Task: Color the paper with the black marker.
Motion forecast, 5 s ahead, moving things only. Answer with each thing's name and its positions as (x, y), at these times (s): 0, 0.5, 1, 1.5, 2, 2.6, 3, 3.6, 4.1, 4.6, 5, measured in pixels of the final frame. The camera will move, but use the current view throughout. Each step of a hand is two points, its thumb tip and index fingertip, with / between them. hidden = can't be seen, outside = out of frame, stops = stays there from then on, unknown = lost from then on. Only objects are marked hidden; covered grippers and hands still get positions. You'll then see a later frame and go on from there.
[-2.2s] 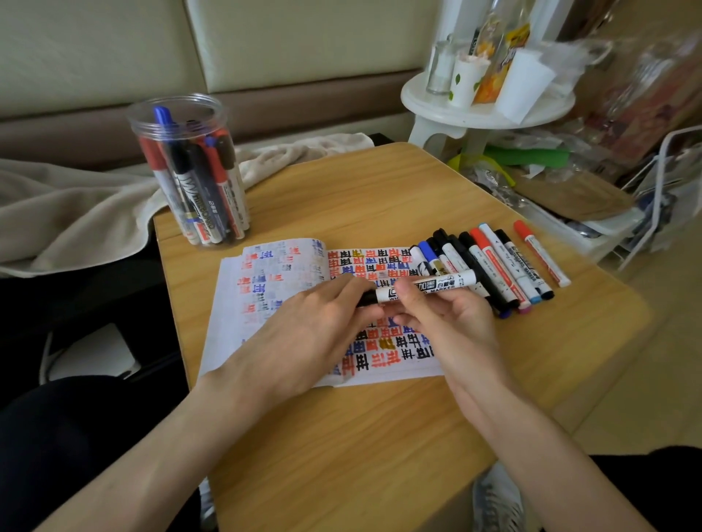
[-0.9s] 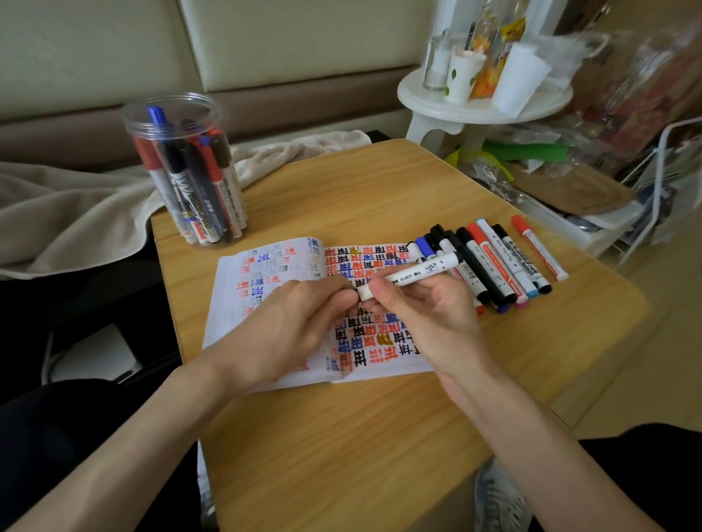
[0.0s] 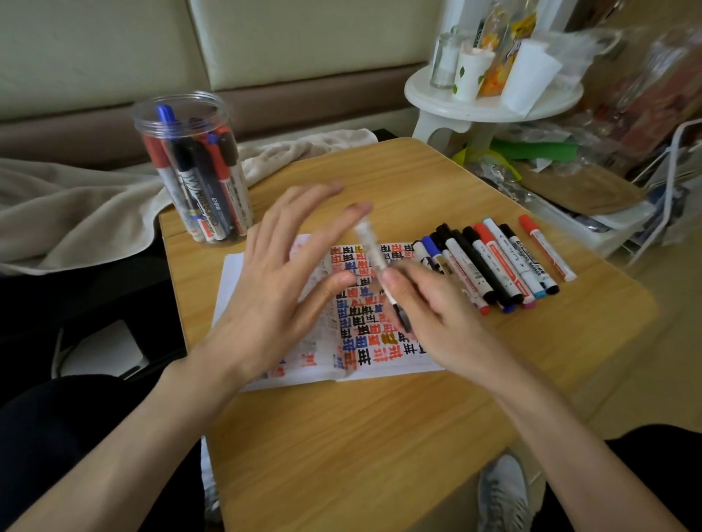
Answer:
white-barreled black marker: (378, 261) (357, 289) (355, 296) (294, 254) (333, 261) (396, 251) (469, 257) (464, 315) (465, 322) stops
black marker cap: (403, 319) (393, 282) (384, 291) (448, 258) (354, 279) (366, 298) (347, 291) (351, 303) (344, 305) stops
left hand: (353, 266)/(356, 207) (363, 294)/(360, 280) (357, 293)/(340, 323) (284, 257)/(286, 285) (359, 291)/(354, 271) (368, 306)/(354, 298) (355, 302)/(348, 290) (365, 310)/(352, 305) (356, 310)/(342, 312) stops
right hand: (385, 275)/(374, 296) (387, 262)/(404, 307) (378, 276)/(397, 315) (449, 239)/(469, 286) (366, 285)/(353, 286) (408, 247)/(397, 244) (462, 271)/(448, 256) (427, 324)/(429, 332) (427, 332)/(437, 344) (428, 335)/(437, 345) (428, 338)/(430, 335)

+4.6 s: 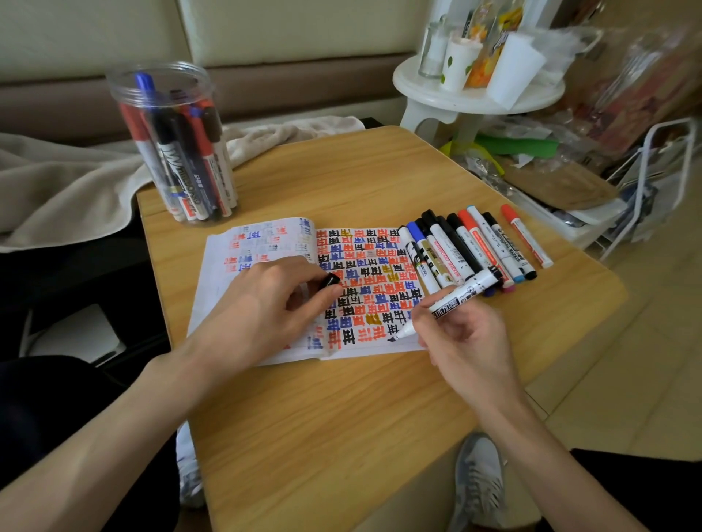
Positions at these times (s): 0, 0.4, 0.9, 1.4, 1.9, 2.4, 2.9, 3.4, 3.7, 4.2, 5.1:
white-barreled black marker: (449, 303) (449, 303) (451, 305) (448, 302) (451, 303) (452, 305) (450, 303) (452, 285) (435, 277) (397, 267) (369, 259)
black marker cap: (328, 282) (328, 280) (327, 281) (328, 281) (328, 282) (329, 281) (323, 274) (341, 283) (338, 292) (329, 282) (299, 272)
left hand: (339, 285)/(330, 289) (339, 284)/(330, 291) (337, 284)/(328, 291) (337, 285)/(334, 284) (339, 286)/(335, 283) (337, 287)/(335, 283) (336, 282)/(333, 276) (337, 289)/(353, 273) (340, 303)/(346, 283) (331, 292)/(337, 279) (295, 277)/(316, 273)
right hand: (411, 315)/(420, 323) (411, 317)/(414, 315) (415, 318)/(419, 320) (409, 315)/(413, 321) (413, 316)/(415, 319) (413, 318)/(416, 323) (411, 322)/(419, 327) (417, 291)/(417, 301) (400, 282)/(396, 283) (365, 272)/(364, 270) (329, 274)/(328, 271)

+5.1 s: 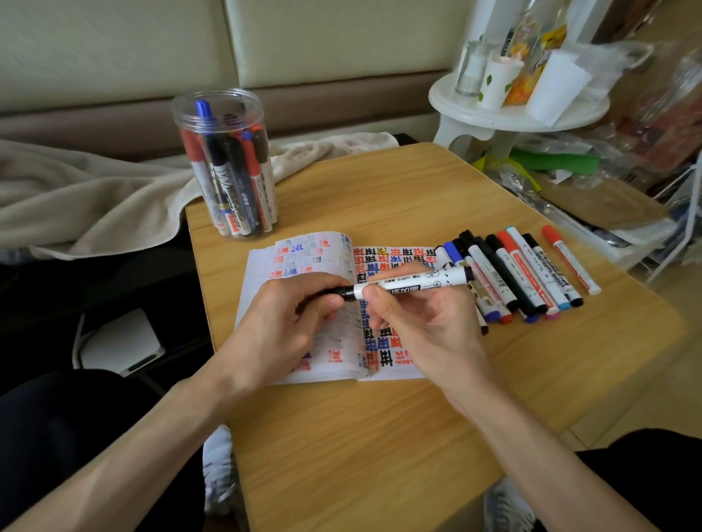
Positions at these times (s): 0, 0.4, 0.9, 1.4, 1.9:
white-barreled black marker: (411, 283) (365, 230) (195, 52) (187, 62) (205, 121)
black marker cap: (341, 293) (301, 232) outside outside (194, 80)
left hand: (336, 296)/(358, 295) (304, 236)/(315, 234) outside outside (200, 88)/(193, 53)
right hand: (371, 296)/(370, 292) (364, 257)/(362, 254) (287, 204)/(291, 168) (193, 174)/(247, 118) (209, 177)/(254, 124)

